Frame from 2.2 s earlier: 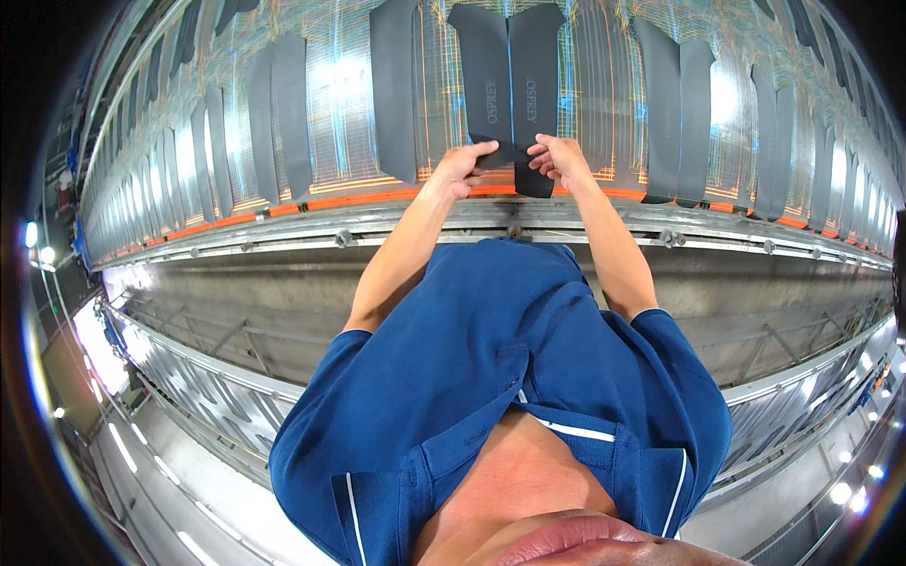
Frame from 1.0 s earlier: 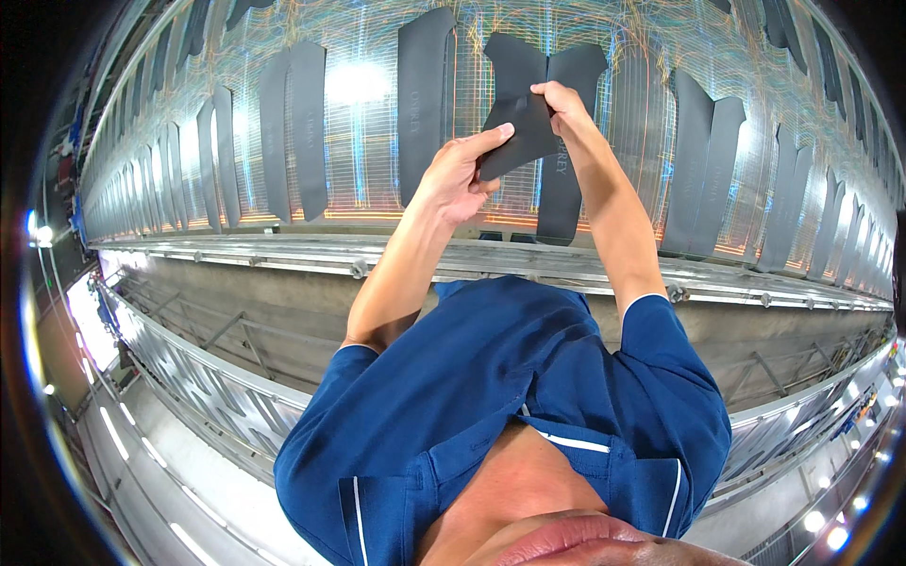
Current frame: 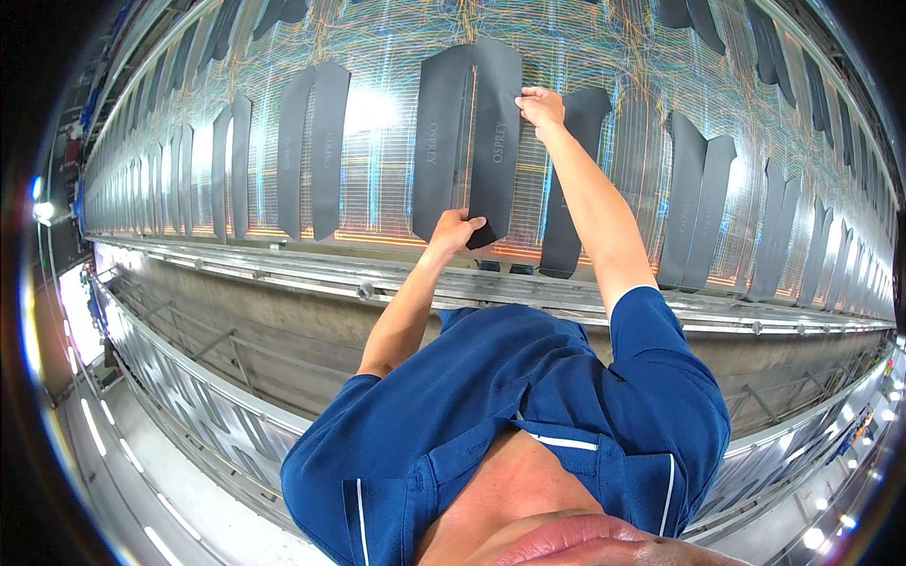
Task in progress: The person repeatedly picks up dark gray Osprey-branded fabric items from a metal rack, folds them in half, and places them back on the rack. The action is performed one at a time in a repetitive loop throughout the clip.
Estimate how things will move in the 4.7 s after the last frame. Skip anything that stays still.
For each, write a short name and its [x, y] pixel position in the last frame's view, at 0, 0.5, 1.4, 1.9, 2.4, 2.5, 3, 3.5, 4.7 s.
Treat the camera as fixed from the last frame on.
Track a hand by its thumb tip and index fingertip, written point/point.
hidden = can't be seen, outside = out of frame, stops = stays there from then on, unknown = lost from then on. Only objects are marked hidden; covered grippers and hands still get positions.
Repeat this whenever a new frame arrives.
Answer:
dark gray Osprey fabric panel: [563, 198] [563, 198] [563, 198] [563, 198] [563, 198] [606, 209] [621, 196] [622, 146] [620, 171]
left hand: [483, 219]/[482, 223] [490, 226]/[491, 231] [496, 241]/[477, 260] [542, 246]/[531, 243] [534, 243]/[523, 250] [534, 247]/[522, 253] [569, 221]/[560, 230] [589, 159]/[583, 172] [609, 235]/[608, 241]
right hand: [517, 101]/[522, 90] [527, 105]/[532, 93] [604, 154]/[604, 145] [641, 230]/[638, 222] [621, 235]/[613, 230] [621, 236]/[613, 231] [601, 213]/[583, 231] [590, 153]/[586, 160] [614, 124]/[614, 127]

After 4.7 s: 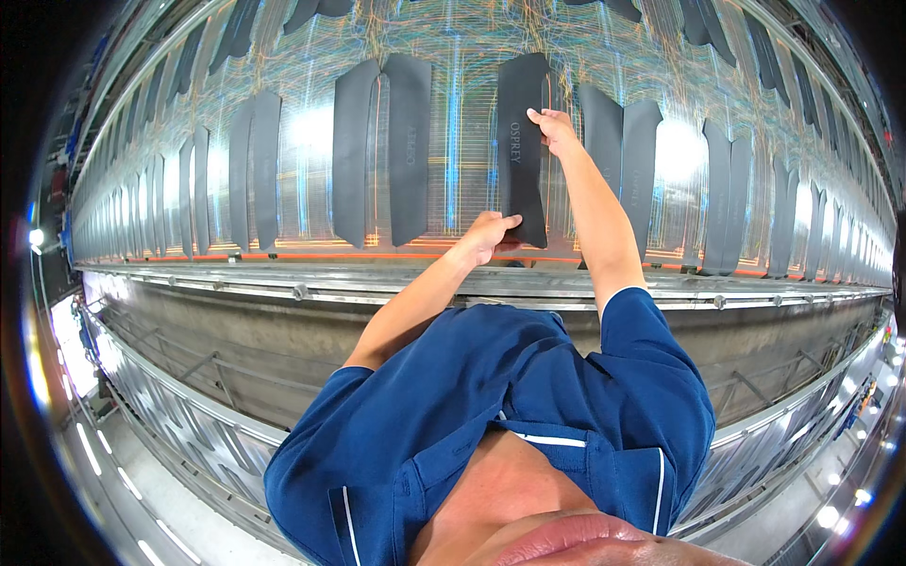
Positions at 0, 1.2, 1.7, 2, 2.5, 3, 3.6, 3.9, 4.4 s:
dark gray Osprey fabric panel: [603, 149] [603, 149] [606, 164] [601, 163] [623, 167] [578, 160] [580, 161] [587, 164] [587, 164]
left hand: [518, 215]/[520, 221] [585, 240]/[575, 244] [620, 210]/[609, 218] [625, 200]/[618, 210] [686, 178]/[681, 192] [596, 235]/[588, 245] [569, 236]/[563, 242] [571, 242]/[546, 246] [619, 247]/[605, 244]
right hand: [526, 108]/[528, 112] [645, 224]/[639, 219] [636, 218]/[627, 224] [623, 175]/[611, 193] [639, 126]/[624, 131] [590, 64]/[582, 63] [610, 76]/[608, 73] [676, 173]/[670, 167] [676, 240]/[668, 237]

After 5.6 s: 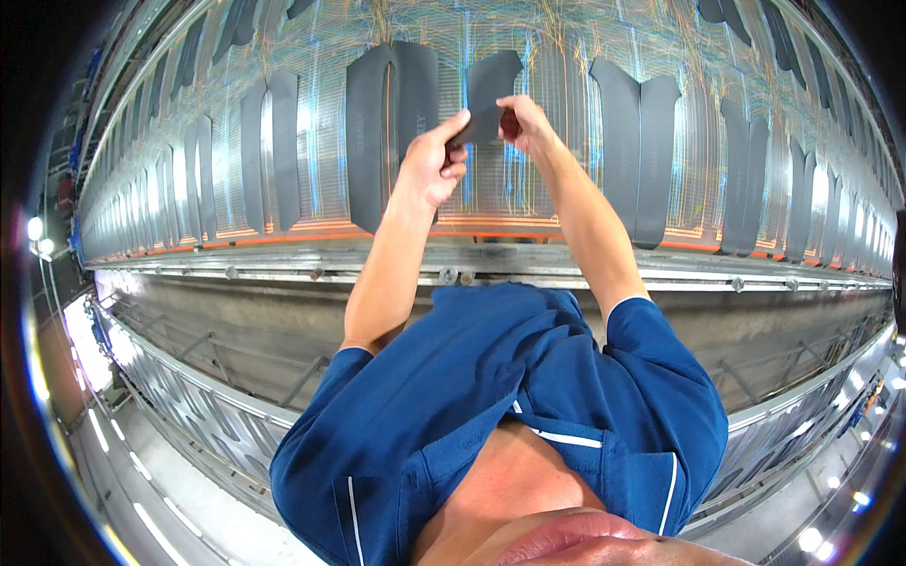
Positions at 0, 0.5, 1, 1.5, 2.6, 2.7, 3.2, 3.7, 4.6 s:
dark gray Osprey fabric panel: [488, 99] [478, 90] [546, 130] stops
dark gray Osprey fabric panel: [620, 146] [620, 146] [620, 146] [620, 146] [630, 159] [642, 151] [643, 138] [646, 127] [600, 123]
left hand: [464, 115]/[461, 129] [460, 77]/[474, 93] [541, 202]/[541, 205] [540, 216]/[538, 224] [619, 203]/[612, 211] [630, 187]/[622, 194] [648, 169]/[639, 178] [669, 139]/[668, 152] [611, 195]/[608, 198]
right hand: [501, 104]/[496, 113] [506, 2]/[502, 9] [557, 85]/[559, 82] [596, 116]/[598, 109] [657, 209]/[650, 205] [655, 205]/[648, 205] [633, 144]/[631, 154] [635, 116]/[634, 126] [603, 96]/[601, 95]

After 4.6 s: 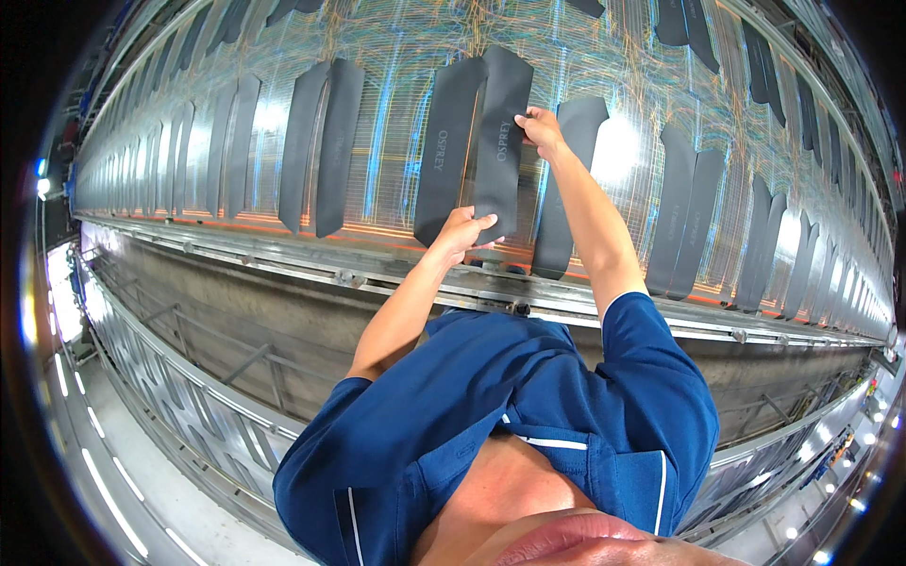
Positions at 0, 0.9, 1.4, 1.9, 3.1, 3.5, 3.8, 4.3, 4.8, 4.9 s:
dark gray Osprey fabric panel: [501, 143] [492, 161] stops
dark gray Osprey fabric panel: [559, 198] [559, 198] [559, 198] [562, 186] [581, 157] [592, 154] [628, 140] [609, 180] stops
left hand: [497, 215]/[498, 218] [485, 239]/[484, 240] [482, 242]/[454, 253] [532, 244]/[519, 246] [584, 160]/[583, 172] [617, 143]/[619, 163] [633, 185]/[626, 207] [597, 248]/[589, 249] [590, 250]/[582, 262] [586, 252]/[575, 266]
right hand: [518, 117]/[518, 117] [529, 139]/[538, 134] [608, 222]/[607, 216] [606, 243]/[600, 239] [575, 145]/[575, 152] [598, 96]/[596, 98] [640, 83]/[639, 90] [627, 153]/[629, 151] [685, 239]/[682, 233] [692, 246]/[688, 240]

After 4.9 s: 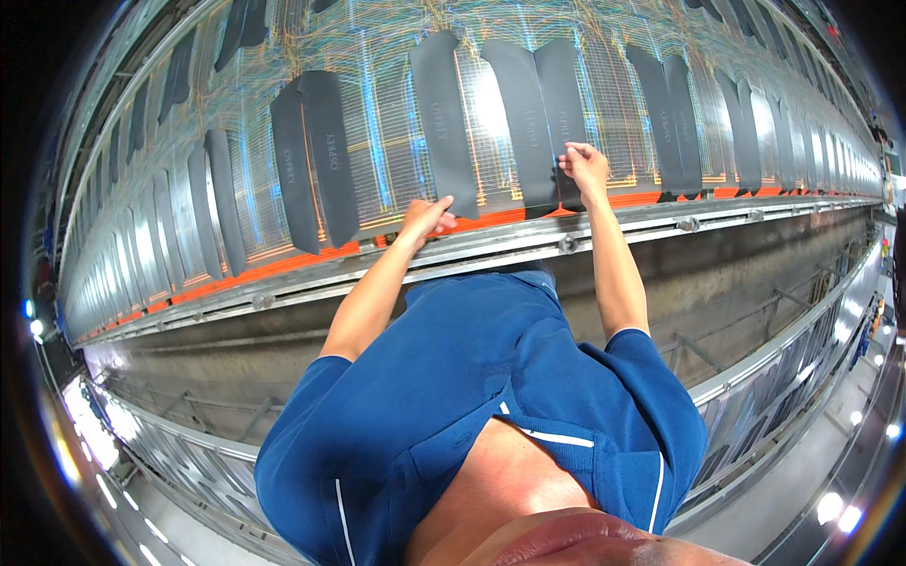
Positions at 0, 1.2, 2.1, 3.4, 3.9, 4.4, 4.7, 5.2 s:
dark gray Osprey fabric panel: [525, 126] [523, 126] [527, 96] [488, 111] [499, 113] stops
left hand: [450, 200]/[447, 218] [536, 181]/[531, 191] [544, 75]/[552, 86] [500, 186]/[496, 179] [511, 196]/[512, 197] [526, 197]/[500, 219] [560, 190]/[547, 188] [564, 180]/[560, 190]
right hand: [569, 148]/[564, 144] [567, 155]/[560, 154] [525, 48]/[521, 53] [499, 69]/[502, 65] [507, 70]/[511, 67] [579, 101]/[576, 98] [624, 150]/[620, 145] [617, 167]/[609, 162]

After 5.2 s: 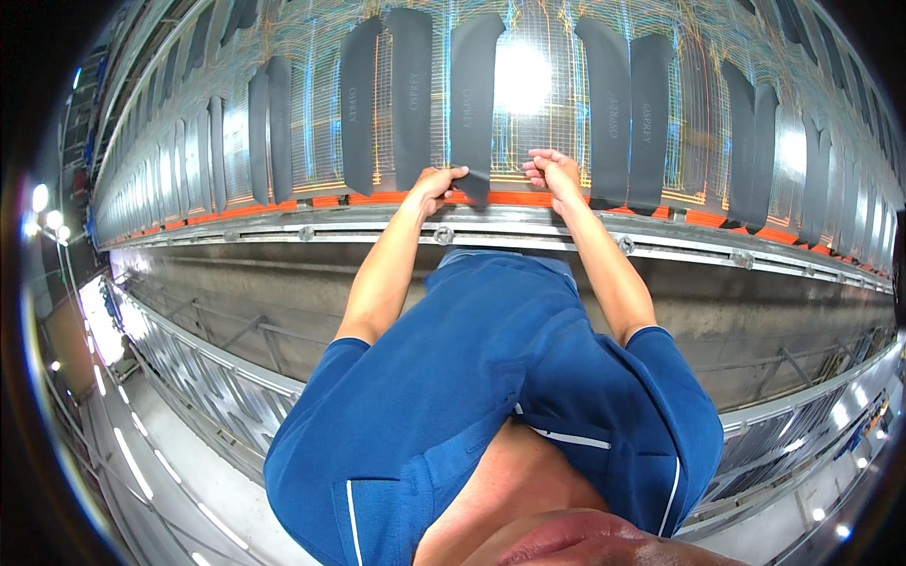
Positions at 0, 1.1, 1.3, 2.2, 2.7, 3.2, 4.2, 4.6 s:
dark gray Osprey fabric panel: [473, 106] [456, 51] [464, 49] [521, 76] [525, 88] stops
dark gray Osprey fabric panel: [609, 113] [609, 113] [609, 113] [609, 113] [609, 113] [609, 113] [604, 100] [605, 87]
left hand: [467, 167]/[463, 178] [420, 59]/[421, 70] [427, 46]/[423, 58] [514, 135]/[518, 140] [519, 162]/[511, 163] [522, 177]/[511, 198] [618, 139]/[610, 147] [630, 109]/[621, 119]
right hand: [537, 159]/[530, 153] [487, 64]/[480, 76] [490, 65]/[490, 68] [535, 43]/[538, 38] [560, 60]/[567, 52] [641, 139]/[642, 130] [651, 151]/[646, 147] [622, 108]/[613, 120]

